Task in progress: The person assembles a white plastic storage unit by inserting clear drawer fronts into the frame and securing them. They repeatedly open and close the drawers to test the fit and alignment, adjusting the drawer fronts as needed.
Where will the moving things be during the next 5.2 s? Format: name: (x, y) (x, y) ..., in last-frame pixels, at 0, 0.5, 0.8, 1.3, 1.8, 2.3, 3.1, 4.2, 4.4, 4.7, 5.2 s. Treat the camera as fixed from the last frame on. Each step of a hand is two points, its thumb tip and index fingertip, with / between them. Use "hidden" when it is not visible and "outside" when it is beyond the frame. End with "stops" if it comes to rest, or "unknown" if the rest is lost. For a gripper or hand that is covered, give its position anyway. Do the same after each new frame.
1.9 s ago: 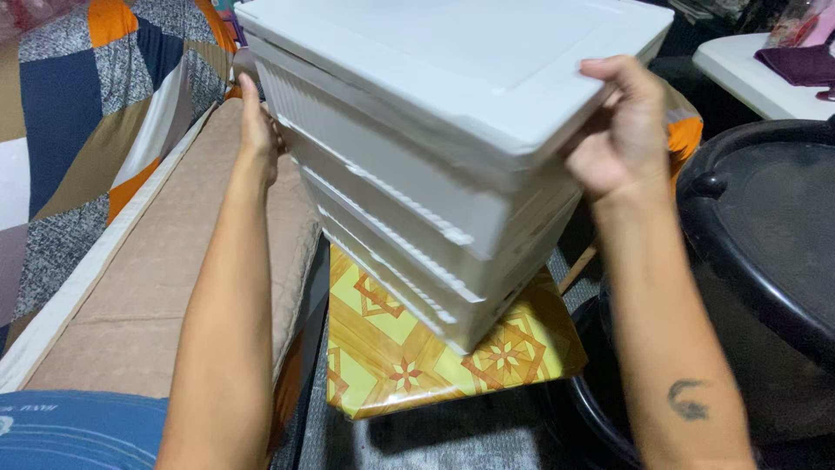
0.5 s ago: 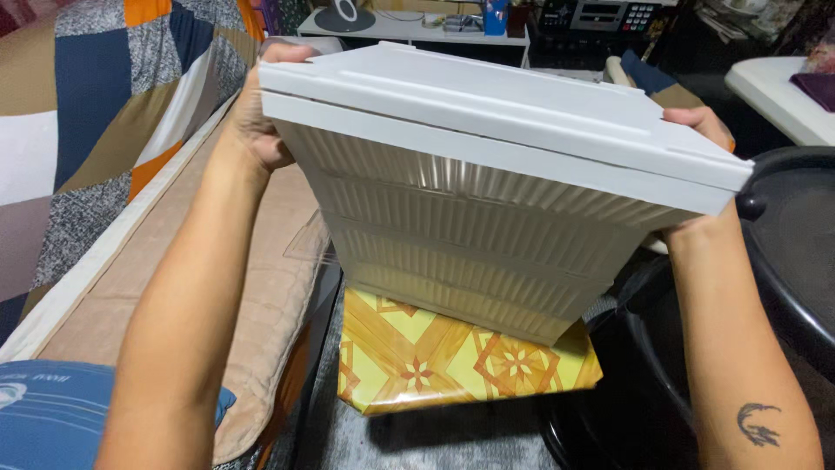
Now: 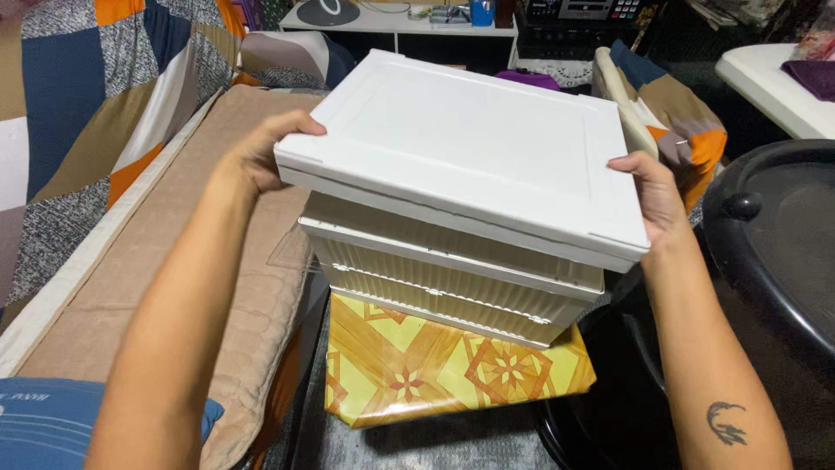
white plastic storage box: (459, 196) (461, 200) (458, 196) (467, 197) (461, 186) (463, 181) (449, 172) (438, 168) (437, 178) stops
clear plastic drawer front: hidden hidden hidden hidden (431, 335) (431, 335) (431, 335) (431, 335) (431, 335) (420, 336) (394, 278)
left hand: (315, 126)/(336, 127) (327, 165)/(310, 120) (330, 155)/(351, 155) (332, 199)/(323, 167) (436, 239)/(379, 210) (360, 191)/(308, 166) (360, 241)/(352, 226) (375, 270)/(338, 232) (353, 300)/(324, 267) (356, 303)/(354, 286) (377, 315)/(365, 275)
right hand: (616, 165)/(582, 151) (591, 151)/(611, 172) (597, 164)/(622, 171) (574, 255)/(633, 232) (582, 187)/(612, 146) (558, 186)/(567, 176) (542, 139)/(510, 140) (510, 261)/(540, 236) (517, 293)/(534, 278) (461, 396)/(435, 327) (477, 283)/(463, 258)

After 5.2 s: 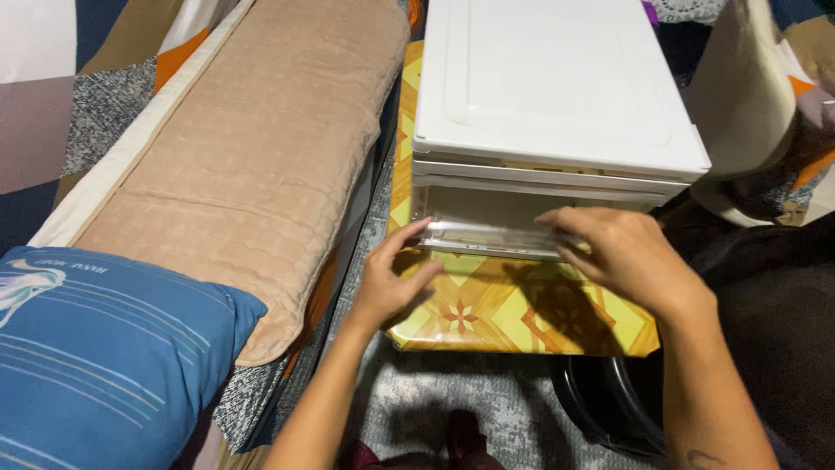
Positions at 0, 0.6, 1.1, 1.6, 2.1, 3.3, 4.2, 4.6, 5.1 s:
clear plastic drawer front: (502, 235) (500, 301) (493, 307) (487, 308) (489, 306) (511, 297) (519, 292) stops
left hand: (439, 265)/(431, 221) (434, 298)/(433, 289) (404, 261)/(404, 250) (411, 245)/(404, 225) (412, 242)/(406, 229) (507, 240)/(490, 244) (569, 250)/(563, 240) (557, 242)/(558, 233) (552, 240)/(558, 234)
right hand: (559, 249)/(546, 219) (534, 353)/(520, 291) (447, 250)/(450, 239) (442, 245)/(444, 235) (454, 246)/(451, 235) (547, 247)/(534, 234) (590, 252)/(593, 240) (584, 250)/(592, 243) (580, 249)/(590, 249)

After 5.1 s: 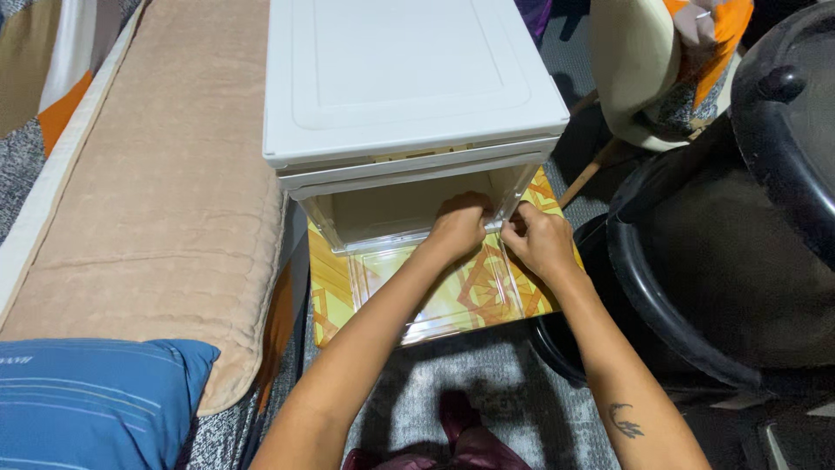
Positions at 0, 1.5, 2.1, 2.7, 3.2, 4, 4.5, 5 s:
clear plastic drawer front: (436, 287) (443, 289) (440, 291) (439, 289) (442, 290) (430, 291) (423, 272) (431, 219)
left hand: (481, 219)/(486, 212) (438, 233)/(439, 227) (438, 231)/(437, 222) (438, 233)/(433, 226) (440, 229)/(429, 226) (435, 229)/(433, 222) (437, 228)/(430, 225) (384, 226)/(399, 195)
right hand: (504, 224)/(514, 221) (463, 225)/(468, 222) (456, 226)/(460, 217) (456, 228)/(462, 220) (465, 231)/(462, 222) (459, 338)/(423, 246) (477, 297)/(458, 278) (476, 221)/(476, 213)

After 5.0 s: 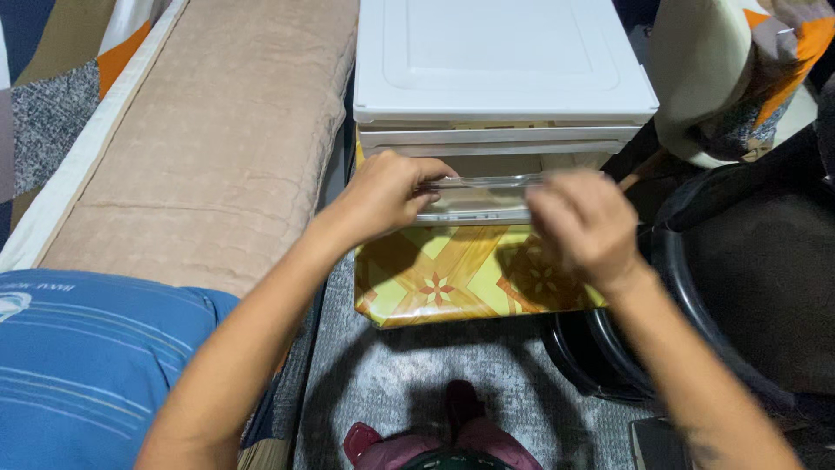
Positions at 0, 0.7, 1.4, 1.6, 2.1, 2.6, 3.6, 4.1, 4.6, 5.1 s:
left hand: (437, 198)/(455, 170) (471, 239)/(477, 206) (468, 215)/(493, 202) (470, 214)/(493, 203) (479, 216)/(498, 201) (490, 214)/(507, 195) (489, 215)/(506, 196) (485, 211)/(515, 197) (492, 215)/(514, 197) (453, 192)/(462, 158)
right hand: (530, 203)/(533, 195) (499, 234)/(502, 219) (503, 244)/(504, 218) (502, 245)/(503, 220) (502, 242)/(504, 219) (496, 232)/(498, 214) (494, 227)/(501, 222) (492, 235)/(499, 214) (494, 235)/(498, 216) (502, 238)/(502, 226)

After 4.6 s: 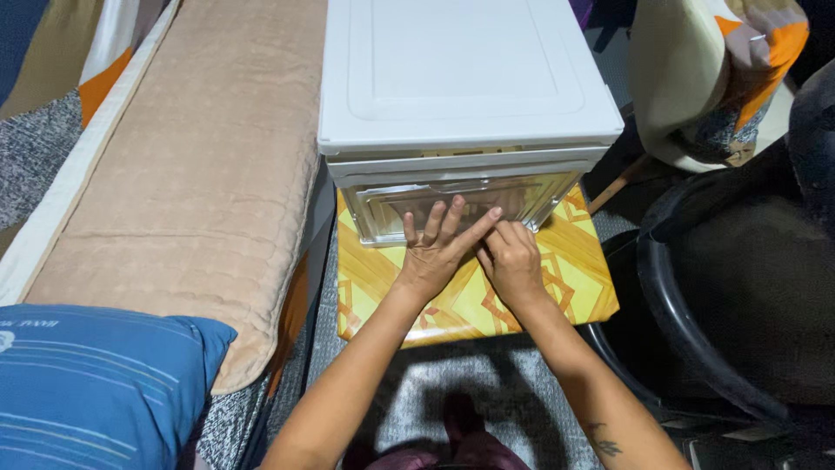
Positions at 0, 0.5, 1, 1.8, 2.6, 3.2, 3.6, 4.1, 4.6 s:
white plastic storage box: (462, 107) (462, 107) (462, 107) (462, 107) (462, 107) (462, 107) (462, 107) (456, 100) (494, 123)
clear plastic drawer front: (458, 209) (455, 203) (451, 286) (453, 282) (459, 282) (455, 282) stops
left hand: (475, 230)/(496, 213) (433, 211)/(440, 178) (441, 326)/(445, 313) (457, 231)/(444, 221) (462, 225)/(452, 224) (458, 224)/(446, 226) (503, 203)/(482, 222) (569, 178)/(556, 180) (447, 257)/(448, 245)
right hand: (479, 250)/(481, 232) (487, 254)/(486, 242) (565, 354)/(568, 351) (486, 226)/(477, 210) (477, 226)/(497, 224) (472, 223)/(486, 216) (541, 247)/(532, 242) (587, 138)/(578, 130) (650, 145)/(625, 137)

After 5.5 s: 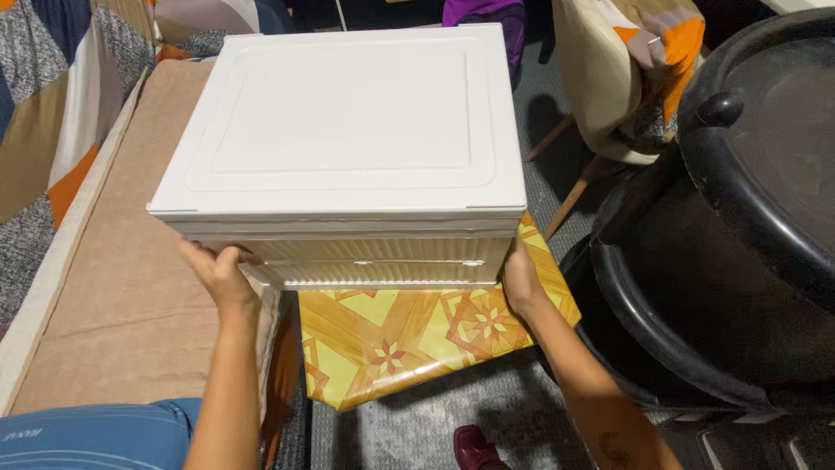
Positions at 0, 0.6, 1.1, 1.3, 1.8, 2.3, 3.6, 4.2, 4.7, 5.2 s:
white plastic storage box: (359, 157) (354, 151) (356, 155) (364, 164) (367, 169) (368, 164) (389, 148) (407, 148) (388, 153) (383, 149)
left hand: (240, 254)/(211, 222) (205, 234)/(195, 207) (211, 235)/(209, 210) (182, 230)/(186, 204) (263, 266)/(234, 226) (289, 270)/(258, 251) (266, 279)/(276, 251) (246, 161)/(287, 158) (323, 192)/(347, 202) (428, 276)/(413, 243)
right hand: (512, 229)/(489, 223) (493, 176)/(458, 183) (520, 120)/(467, 126) (516, 129)/(468, 120) (516, 137)/(476, 122) (510, 145)/(476, 124) (591, 90)/(574, 94) (468, 216)/(495, 192) (490, 115)/(475, 122) (466, 234)/(455, 204)

